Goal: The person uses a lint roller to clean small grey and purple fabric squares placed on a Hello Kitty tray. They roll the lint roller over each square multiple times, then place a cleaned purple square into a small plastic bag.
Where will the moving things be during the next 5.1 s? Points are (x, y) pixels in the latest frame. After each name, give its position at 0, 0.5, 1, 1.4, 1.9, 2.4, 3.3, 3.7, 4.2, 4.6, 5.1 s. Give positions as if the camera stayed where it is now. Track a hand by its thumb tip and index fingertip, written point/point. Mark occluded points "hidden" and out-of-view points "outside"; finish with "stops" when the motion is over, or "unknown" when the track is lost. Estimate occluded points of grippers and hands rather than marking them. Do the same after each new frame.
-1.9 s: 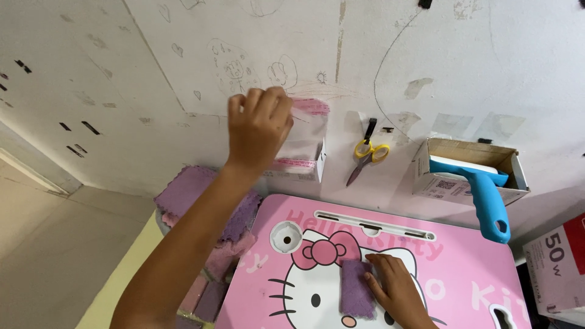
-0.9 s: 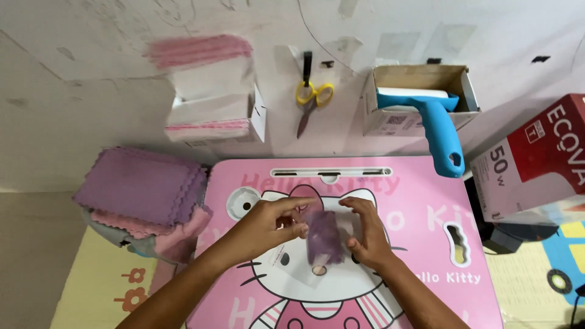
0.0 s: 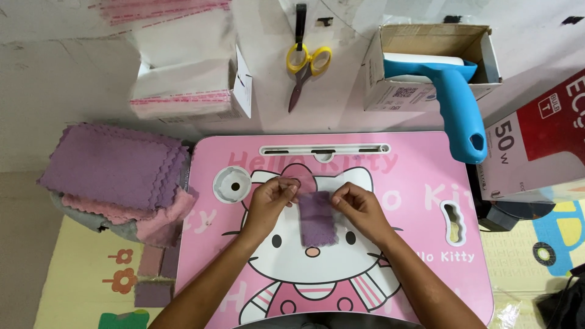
folded purple fabric square: (317, 219) (317, 219) (317, 219) (317, 222) (339, 199) (341, 200) (330, 209) (328, 213) (328, 218) (326, 224) (322, 213)
small clear plastic bag: (315, 215) (311, 214) (308, 212) (292, 229) (294, 227) (302, 232) (300, 232) (304, 233) (308, 233) (310, 236) (314, 230)
left hand: (296, 188)/(299, 184) (295, 190)/(295, 187) (289, 192)/(289, 183) (278, 205)/(281, 195) (284, 208)/(286, 195) (297, 216)/(301, 202) (309, 203)/(311, 196) (309, 198)/(311, 197) (309, 196)/(312, 196) (319, 206)/(319, 202) (316, 205)/(314, 202)
right hand: (330, 198)/(330, 201) (328, 202)/(328, 203) (334, 196)/(328, 182) (318, 224)/(326, 197) (346, 203)/(347, 183) (343, 207)/(347, 190) (332, 205)/(333, 195) (332, 204)/(329, 202) (330, 209)/(328, 208) (326, 213)/(323, 209) (332, 204)/(333, 192)

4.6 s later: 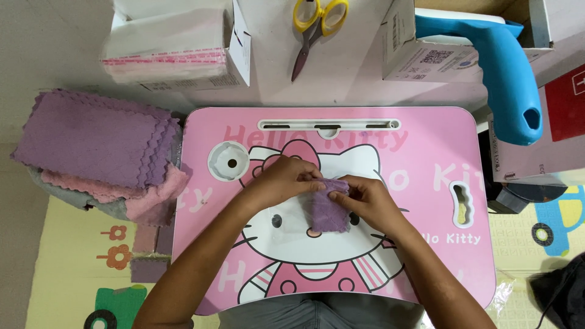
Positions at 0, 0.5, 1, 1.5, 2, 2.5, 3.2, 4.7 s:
folded purple fabric square: (330, 206) (326, 194) (322, 199) (320, 204) (316, 213) (319, 200) (323, 183) (324, 181)
small clear plastic bag: (314, 219) (318, 213) (320, 213) (320, 214) (320, 211) (328, 189) (329, 172) (325, 175)
left hand: (324, 188)/(323, 184) (321, 187)/(318, 182) (321, 188)/(305, 197) (321, 192)/(307, 200) (326, 188)/(327, 187) (316, 176)/(321, 162) (316, 171)/(319, 159) (306, 159)/(316, 155)
right hand: (330, 196)/(327, 191) (337, 186)/(339, 172) (329, 188)/(325, 182) (328, 189)/(324, 181) (323, 203)/(322, 174) (345, 182)/(368, 166) (345, 167)/(348, 165) (354, 162)/(349, 153)

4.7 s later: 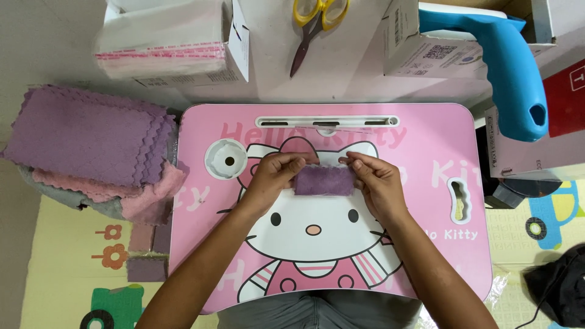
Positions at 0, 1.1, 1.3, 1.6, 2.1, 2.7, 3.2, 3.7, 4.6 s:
folded purple fabric square: (324, 180) (319, 207) (314, 211) (315, 209) (298, 213) (288, 204) (276, 209) (232, 217) (90, 299)
small clear plastic bag: (324, 174) (321, 203) (319, 212) (318, 210) (299, 212) (289, 203) (276, 208) (232, 217) (90, 299)
left hand: (305, 157)/(314, 154) (296, 179)/(305, 171) (288, 185)/(294, 188) (283, 208)/(284, 149) (283, 207)/(280, 157) (301, 212)/(296, 183) (273, 206)/(275, 189) (229, 213)/(235, 197) (105, 310)/(110, 304)
right hand: (353, 160)/(347, 151) (353, 178)/(349, 169) (355, 187)/(352, 185) (360, 193)/(354, 193) (336, 201)/(328, 178) (305, 216)/(295, 194) (319, 205)/(341, 157) (283, 215)/(286, 173) (208, 202)/(205, 175)

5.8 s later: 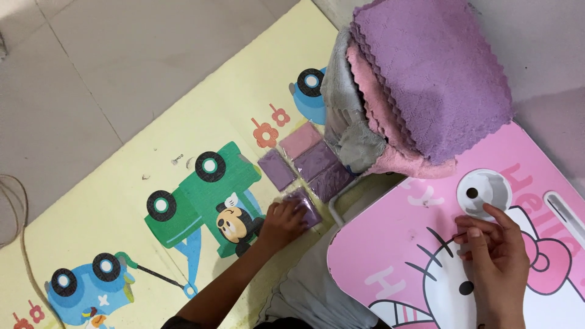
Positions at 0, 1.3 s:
folded purple fabric square: (303, 208) (342, 228)
small clear plastic bag: (303, 208) (342, 228)
left hand: (307, 219)/(305, 208) (426, 129)/(443, 140)
right hand: (475, 229)/(483, 208) (502, 135)/(505, 117)

